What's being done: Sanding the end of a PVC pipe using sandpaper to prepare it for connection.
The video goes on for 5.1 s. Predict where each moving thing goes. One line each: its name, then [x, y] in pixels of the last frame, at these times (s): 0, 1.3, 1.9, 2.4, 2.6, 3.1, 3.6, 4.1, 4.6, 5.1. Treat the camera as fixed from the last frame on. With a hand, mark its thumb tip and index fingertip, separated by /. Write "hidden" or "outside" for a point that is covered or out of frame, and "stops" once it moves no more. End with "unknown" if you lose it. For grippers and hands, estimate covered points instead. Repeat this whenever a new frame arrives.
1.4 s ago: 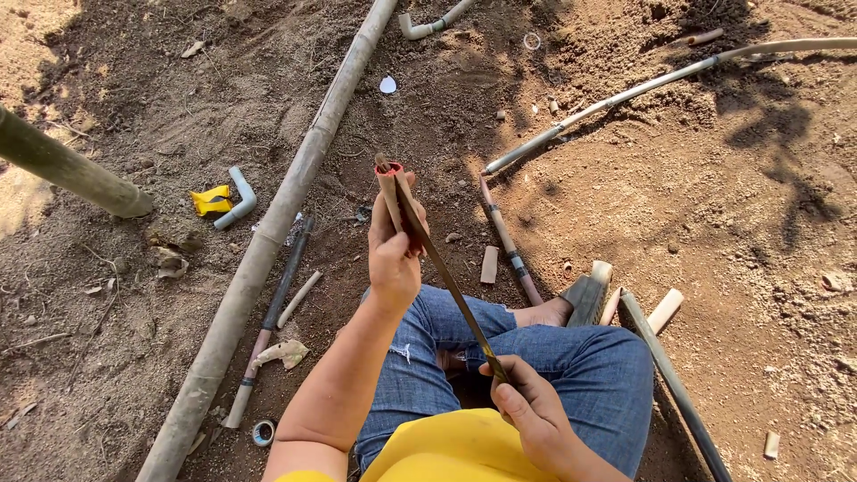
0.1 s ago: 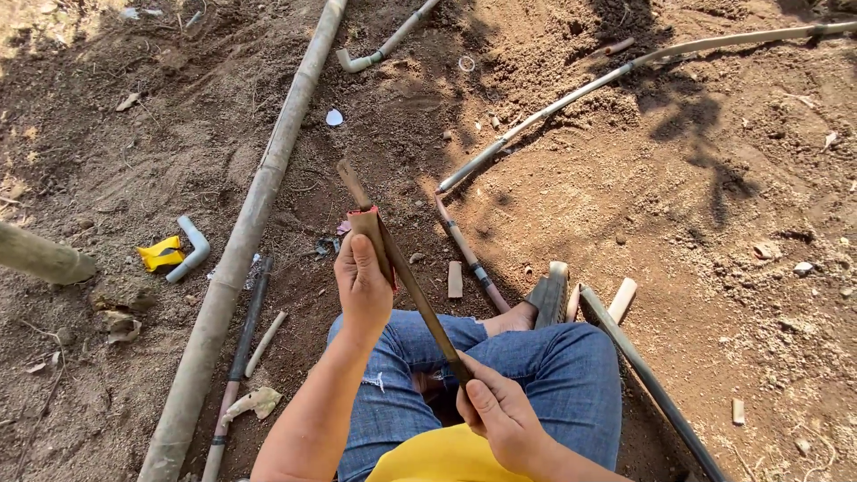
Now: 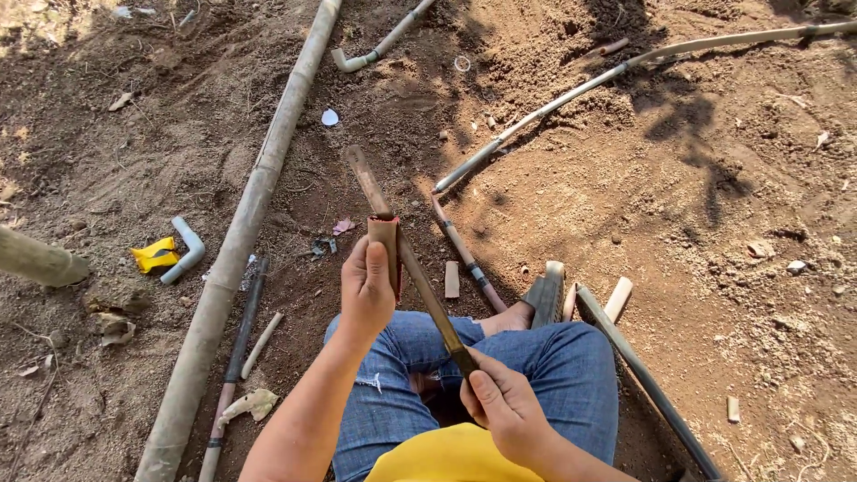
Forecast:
hacksaw blade with taped handle: [415, 272] [417, 269] [413, 290] [408, 271] [407, 271] [424, 264] [550, 194] [460, 203] [581, 194] [490, 204]
short tan hose piece with red inside: [384, 248] [367, 240] [376, 266] [365, 258] [375, 254] [373, 240] [310, 237] [446, 285] [450, 286] [462, 295]
left hand: [379, 246]/[404, 247] [362, 239]/[369, 251] [372, 267]/[392, 277] [352, 260]/[373, 264] [370, 261]/[392, 260] [364, 239]/[366, 260] [296, 236]/[319, 244] [441, 288]/[449, 260] [468, 295]/[460, 272] [492, 305]/[480, 299]
right hand: [473, 378]/[452, 348] [488, 367]/[464, 352] [478, 380]/[455, 366] [480, 376]/[457, 361] [469, 376]/[445, 362] [498, 367]/[473, 354] [560, 347]/[546, 331] [506, 328]/[501, 310] [527, 313]/[519, 300] [469, 322]/[473, 317]

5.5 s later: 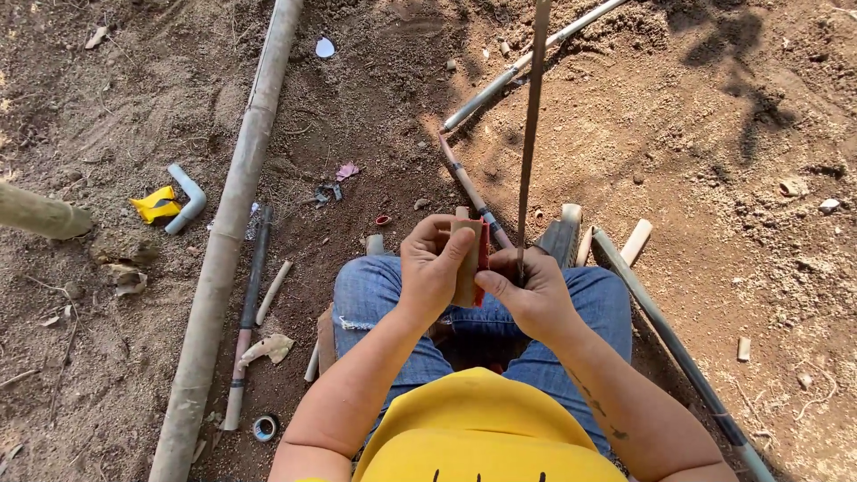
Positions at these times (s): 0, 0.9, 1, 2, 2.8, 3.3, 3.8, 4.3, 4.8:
hacksaw blade with taped handle: [530, 134] [612, 134] [614, 126] [515, 235] [522, 233] [514, 269] [537, 232] [492, 286] [554, 162]
short tan hose piece with red inside: [469, 261] [490, 253] [482, 253] [412, 196] [415, 198] [419, 195] [415, 197] [413, 187] [432, 191]
left hand: [468, 229]/[467, 224] [488, 261]/[469, 251] [473, 261]/[461, 229] [416, 183]/[416, 186] [413, 188]/[423, 180] [416, 187]/[424, 182] [412, 188]/[425, 174] [414, 177]/[423, 166] [446, 182]/[443, 176]
right hand: [483, 274]/[486, 276] [518, 238]/[508, 244] [517, 240]/[506, 246] [590, 286]/[572, 298] [595, 304]/[581, 312] [584, 311]/[576, 328] [596, 302]/[579, 308] [571, 326]/[576, 338] [526, 270]/[532, 253]

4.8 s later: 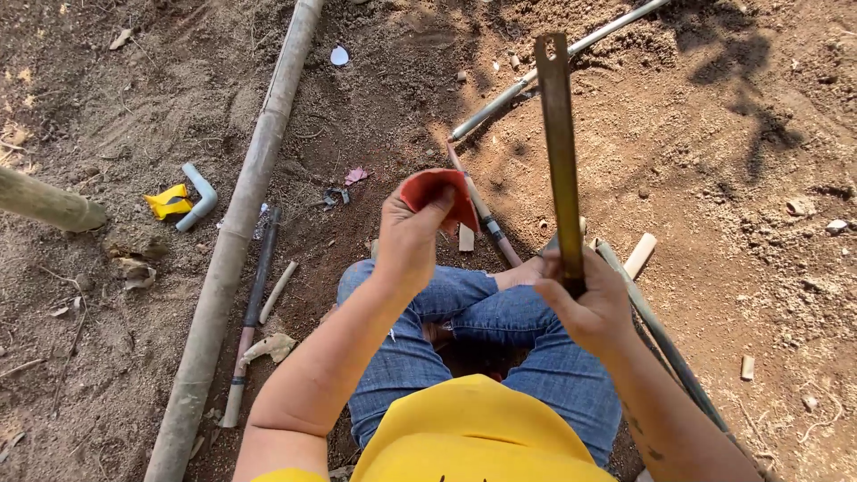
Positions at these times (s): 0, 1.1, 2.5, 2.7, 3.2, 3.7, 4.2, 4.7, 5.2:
hacksaw blade with taped handle: [562, 174] [560, 253] [523, 241] [484, 272] [482, 236] [464, 255] [544, 177] [497, 223] [523, 229]
short tan hose piece with red inside: [442, 198] [477, 270] [425, 203] [427, 203] [446, 220] [445, 225] [449, 233] [447, 226] [394, 189]
left hand: [456, 190]/[453, 183] [469, 252]/[472, 285] [403, 208]/[419, 188] [412, 214]/[428, 197] [437, 221]/[454, 210] [430, 227]/[445, 220] [435, 226]/[450, 220] [430, 222]/[444, 210] [409, 201]/[381, 168]
right hand: [532, 279]/[539, 262] [533, 249]/[531, 245] [566, 288]/[549, 271] [535, 318]/[519, 291] [525, 284]/[517, 274] [511, 304]/[499, 291] [562, 249]/[549, 239] [525, 268]/[523, 254] [567, 286]/[555, 267]

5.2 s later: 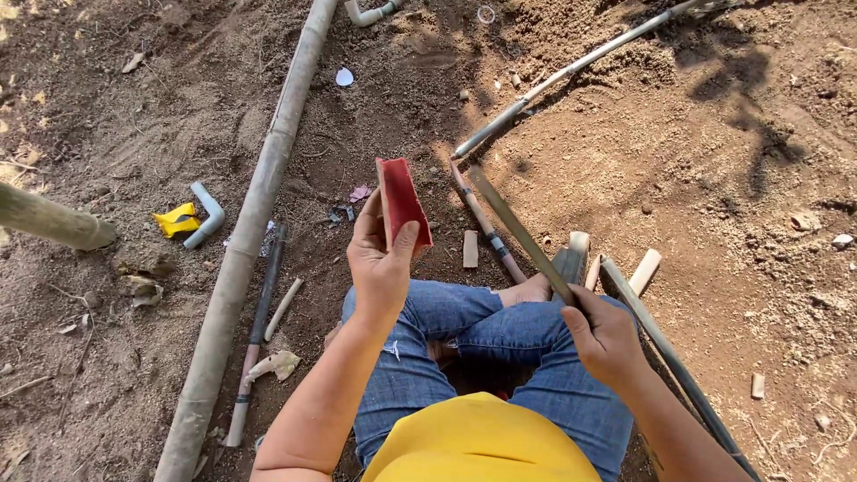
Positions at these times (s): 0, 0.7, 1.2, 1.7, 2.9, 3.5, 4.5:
hacksaw blade with taped handle: [528, 244] [541, 243] [533, 210] [521, 268] [492, 287] [513, 294] [544, 275]
short tan hose piece with red inside: [402, 206] [449, 221] [449, 215] [438, 214] [425, 236] [445, 223] [443, 222]
left hand: [416, 217]/[389, 186] [446, 238]/[439, 216] [449, 241]/[442, 214] [419, 228]/[425, 198] [427, 243]/[433, 214] [432, 233]/[439, 226] [430, 231]/[438, 224]
right hand: [573, 301]/[560, 282] [590, 297]/[595, 269] [550, 315]/[534, 281] [565, 339]/[543, 301] [559, 339]/[541, 288] [576, 359]/[550, 309] [596, 355]/[580, 305]

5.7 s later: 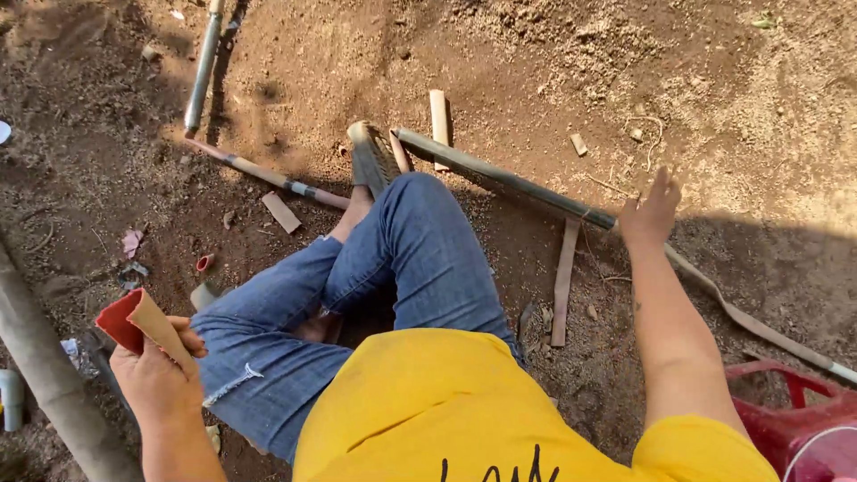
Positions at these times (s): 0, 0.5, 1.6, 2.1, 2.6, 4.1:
short tan hose piece with red inside: [145, 328] [139, 296] [55, 407] [55, 420] [54, 430] outside
flat pinkish hose strip: [564, 281] [564, 281] [564, 281] hidden hidden [449, 150]
left hand: [155, 317]/[171, 324] [139, 296]/[146, 275] [63, 405]/[80, 389] [86, 395]/[87, 395] [82, 402]/[83, 407] outside
right hand: [634, 205]/[663, 166] [587, 233]/[605, 222] [561, 212]/[585, 225] unknown

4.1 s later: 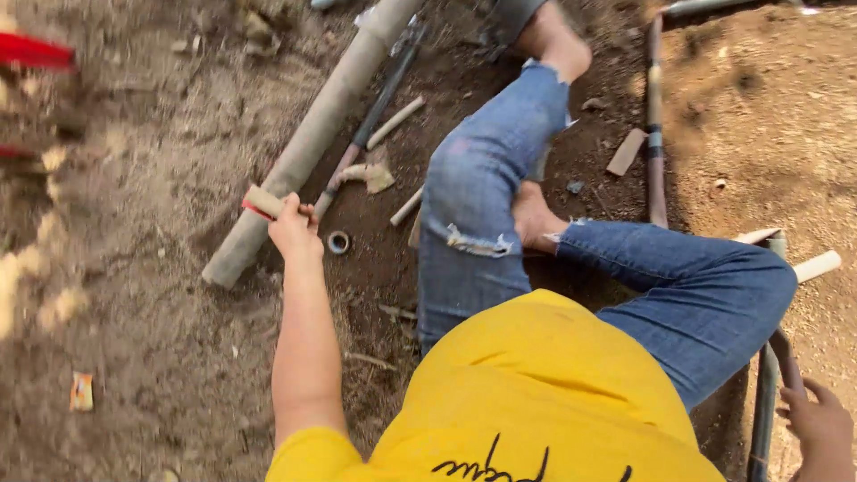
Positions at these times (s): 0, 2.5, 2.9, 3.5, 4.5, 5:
short tan hose piece with red inside: [270, 206] hidden [313, 173] [334, 187] [359, 154] [398, 159]
short grey pipe with pink hose joint: [359, 141] [359, 141] [359, 141] [386, 139] [444, 90] [511, 90]
long hose joined with grey pipe sections: [767, 382] [767, 382] [720, 365] outside outside outside
flat pinkish hose strip: [785, 361] [769, 430] [769, 430] [769, 430] [760, 423] [720, 408]
right hand: [785, 397]/[805, 382] [702, 480]/outside [685, 438]/[710, 458] outside [668, 433]/[703, 450] [666, 433]/[685, 448]

